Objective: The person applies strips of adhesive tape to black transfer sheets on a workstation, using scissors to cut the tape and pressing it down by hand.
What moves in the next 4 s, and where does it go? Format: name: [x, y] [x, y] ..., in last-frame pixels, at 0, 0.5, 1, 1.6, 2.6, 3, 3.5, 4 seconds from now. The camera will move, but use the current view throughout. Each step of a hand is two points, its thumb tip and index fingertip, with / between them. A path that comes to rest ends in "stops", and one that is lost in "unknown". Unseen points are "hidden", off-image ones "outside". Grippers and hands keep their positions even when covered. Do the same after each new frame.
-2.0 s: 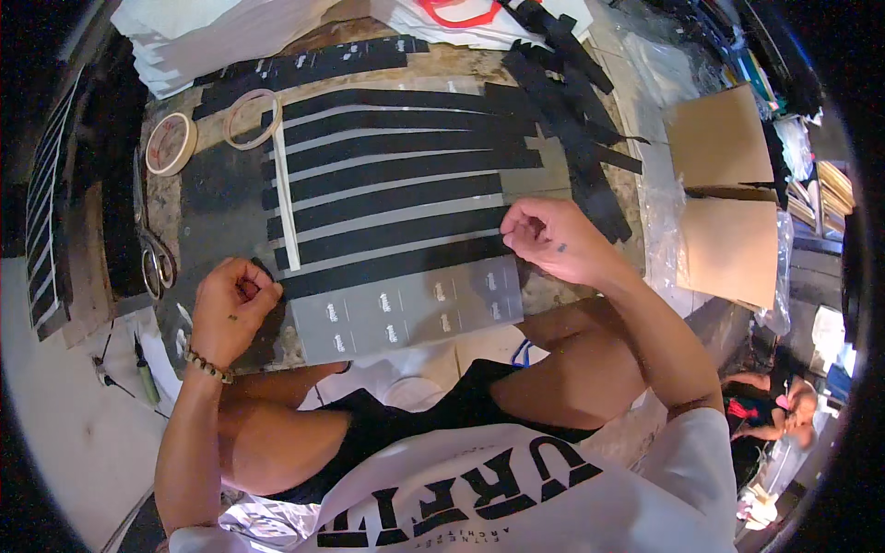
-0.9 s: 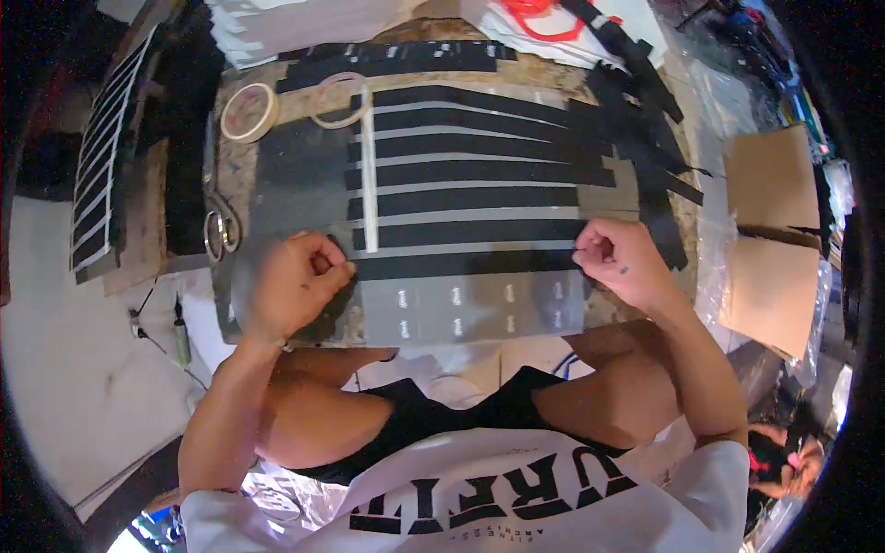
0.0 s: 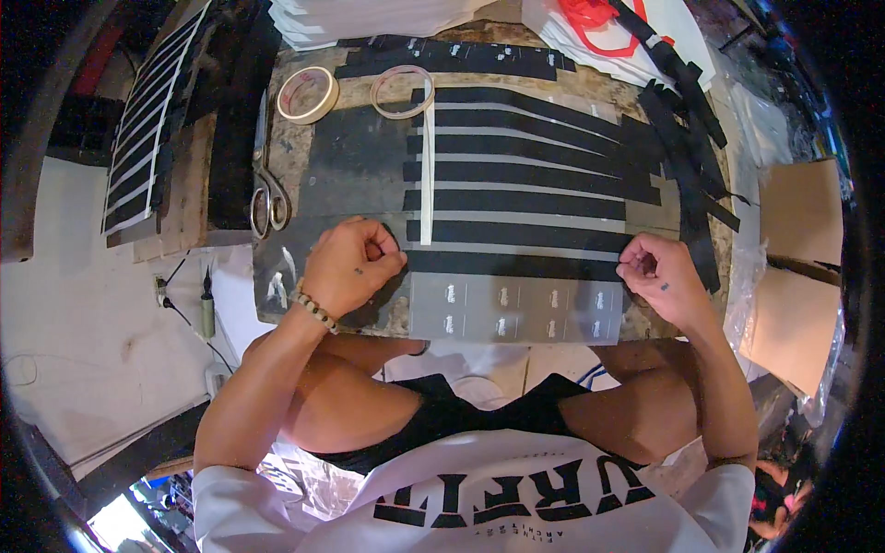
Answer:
thin roll of white tape: [402, 91] [402, 91] [402, 91] [403, 91] [369, 239] [371, 243] [385, 241] [385, 214]
black fabric strip: [513, 263] [484, 260] [547, 266] [553, 265] [556, 269] [559, 267] [560, 270] [524, 263]
left hand: [400, 259]/[383, 258] [402, 256]/[387, 253] [402, 257]/[388, 254] [397, 101]/[374, 93] [332, 209]/[324, 181] [340, 214]/[333, 185] [354, 218]/[351, 190] [354, 196]/[349, 176]
right hand: [622, 271]/[628, 267] [517, 301]/[503, 278] [477, 288]/[445, 264] [475, 287]/[444, 264] [462, 285]/[444, 259] [468, 282]/[440, 264] [468, 281]/[427, 262] [431, 249]/[428, 236]

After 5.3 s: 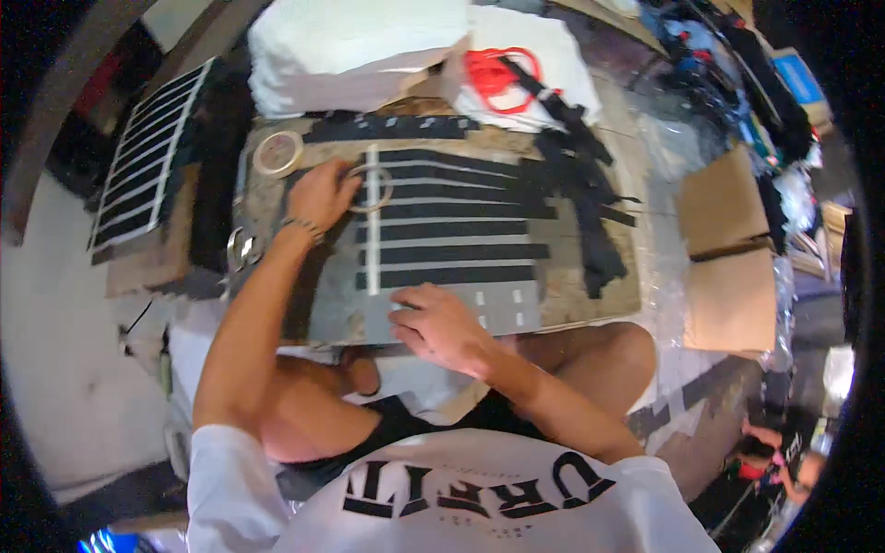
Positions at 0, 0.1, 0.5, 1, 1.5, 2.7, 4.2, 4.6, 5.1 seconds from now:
black fabric strip: hidden hidden hidden [604, 202] [463, 341] [444, 303] stops
left hand: [356, 178]/[346, 167] [349, 177]/[336, 166] [425, 300]/[421, 282] [446, 326]/[446, 312] [444, 344]/[447, 325] [346, 310]/[337, 304] [353, 306]/[341, 303] stops
right hand: [408, 323]/[407, 306] [436, 296]/[435, 277] [575, 214]/[593, 205] [603, 185]/[609, 187] [487, 341]/[480, 329] [541, 299]/[538, 286] [549, 294]/[544, 284] stops

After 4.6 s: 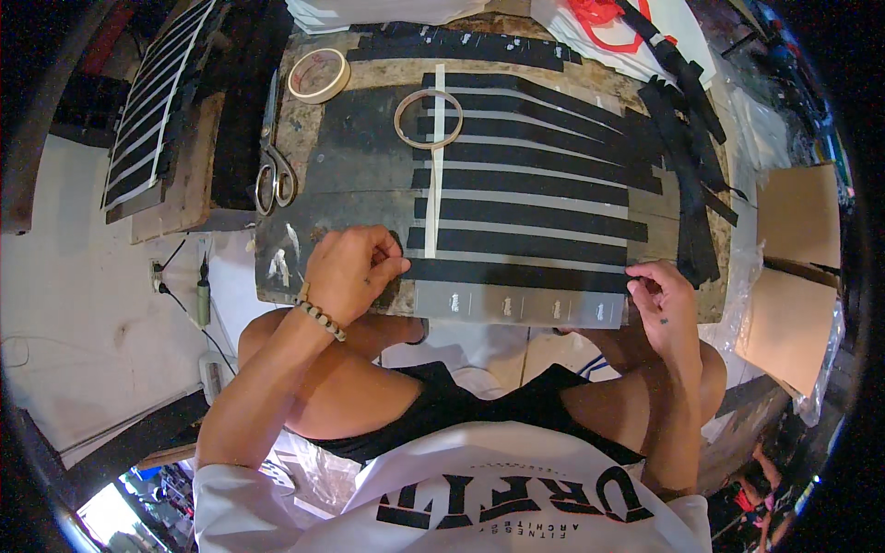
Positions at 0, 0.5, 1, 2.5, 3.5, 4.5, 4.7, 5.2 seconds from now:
thin roll of white tape: [429, 119] [429, 119] [429, 119] [429, 119] [429, 119] [426, 117] [421, 117] [378, 266]
black fabric strip: [519, 275] [518, 276] [563, 277] [569, 300] [546, 294] [549, 299] [550, 302] [549, 316]
left hand: [403, 264]/[391, 260] [406, 265]/[389, 259] [396, 265]/[378, 258] [400, 260]/[389, 255] [403, 260]/[388, 257] [403, 115]/[383, 95] [392, 115]/[380, 99] [336, 254]/[326, 229]
right hand: [634, 283]/[633, 271] [634, 283]/[636, 273] [628, 284]/[633, 274] [486, 304]/[469, 279] [469, 300]/[449, 278] [468, 300]/[447, 276] stops

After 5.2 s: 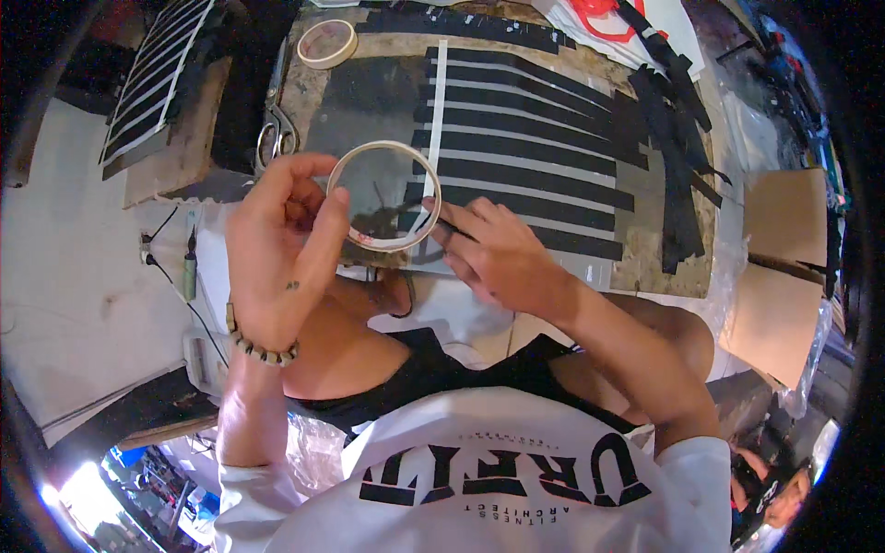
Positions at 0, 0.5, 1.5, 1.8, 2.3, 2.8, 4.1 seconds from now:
thin roll of white tape: [384, 196] [379, 253] [380, 263] [385, 241] [429, 153] [436, 134] [436, 130]
black fabric strip: [549, 241] [546, 241] [531, 233] stops
left hand: [341, 191]/[333, 169] [344, 253]/[333, 232] [343, 266]/[334, 241] [346, 236]/[344, 209] [407, 137]/[408, 123] [416, 118]/[418, 103] [474, 258]/[477, 240]
right hand: [458, 259]/[439, 230] [459, 262]/[438, 234] [456, 248]/[433, 230] [428, 231]/[431, 210] [450, 270]/[445, 251] [454, 280]/[437, 266] [677, 171]/[690, 175]

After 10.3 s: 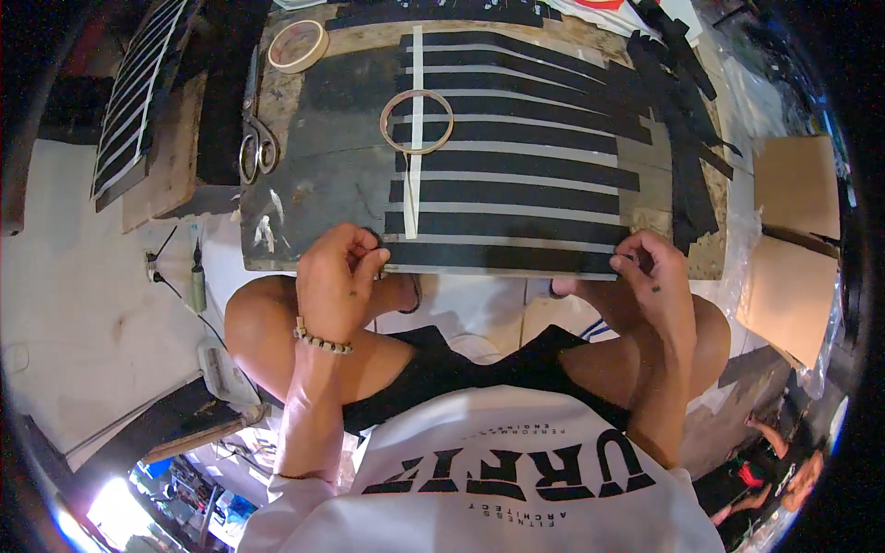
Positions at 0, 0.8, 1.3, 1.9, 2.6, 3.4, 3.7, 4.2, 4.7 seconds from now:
black fabric strip: [498, 256] [499, 256] [507, 254] [507, 253] [534, 256] stops
left hand: [380, 253]/[366, 250] [375, 250]/[362, 246] [372, 249]/[358, 248] [372, 250]/[356, 248] [381, 250]/[364, 244] [380, 250]/[364, 244] [384, 252]/[365, 244] [383, 251]/[364, 242] [393, 113]/[374, 98]
right hand: [618, 261]/[626, 254] [621, 263]/[629, 254] [621, 260]/[627, 252] [618, 260]/[626, 252] [453, 279]/[434, 254] [457, 288]/[435, 257] [457, 288]/[435, 263] [459, 290]/[434, 258] [454, 282]/[435, 257]

